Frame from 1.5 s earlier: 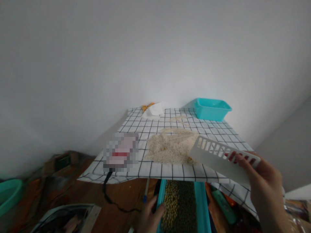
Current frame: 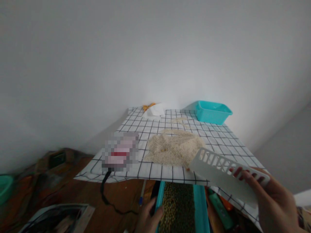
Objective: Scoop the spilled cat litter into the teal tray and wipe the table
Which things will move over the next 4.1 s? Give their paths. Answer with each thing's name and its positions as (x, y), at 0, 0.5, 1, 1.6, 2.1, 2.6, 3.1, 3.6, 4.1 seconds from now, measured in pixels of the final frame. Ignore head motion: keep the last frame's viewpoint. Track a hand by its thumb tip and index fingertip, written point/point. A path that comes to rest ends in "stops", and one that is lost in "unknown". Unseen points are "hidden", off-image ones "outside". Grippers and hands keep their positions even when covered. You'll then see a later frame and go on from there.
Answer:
white slotted plastic scraper: (228, 175) (226, 176) (231, 180) (229, 184) (227, 184) (228, 179) (225, 179) (222, 179) (226, 177)
right hand: (241, 175)/(238, 173) (240, 176)/(236, 175) (246, 185)/(241, 178) (244, 184)/(240, 181) (242, 184)/(239, 180) (242, 180)/(238, 178) (239, 178)/(236, 177) (235, 179)/(232, 177) (239, 179)/(236, 176)

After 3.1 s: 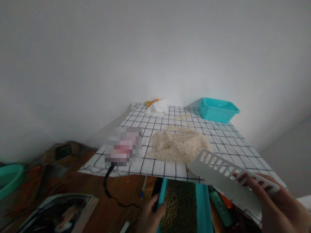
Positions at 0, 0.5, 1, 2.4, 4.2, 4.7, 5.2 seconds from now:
white slotted plastic scraper: (231, 179) (228, 180) (232, 178) (229, 166) (213, 164) (187, 142) (183, 142)
teal tray filled with pellets: (185, 207) (184, 207) (184, 207) (184, 208) (178, 205) (171, 204) (171, 205)
left hand: (163, 202)/(164, 195) (163, 202)/(162, 195) (163, 203)/(162, 194) (163, 201)/(163, 195) (158, 200)/(155, 199) (150, 195)/(149, 196) (151, 196)/(150, 194)
right hand: (247, 180)/(243, 178) (243, 180)/(238, 178) (247, 180)/(243, 177) (244, 163)/(244, 164) (229, 163)/(227, 163) (195, 137)/(196, 139) (190, 137)/(192, 138)

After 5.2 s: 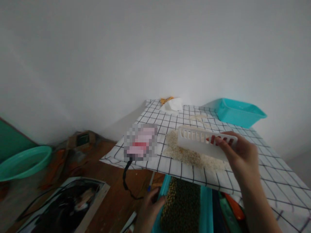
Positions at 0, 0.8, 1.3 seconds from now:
white slotted plastic scraper: (206, 143) (217, 161) (234, 172)
left hand: (165, 193)/(163, 191) (164, 194)/(166, 189) (168, 199)/(168, 192)
right hand: (216, 139)/(216, 141) (229, 157)/(228, 160) (249, 173)/(249, 171)

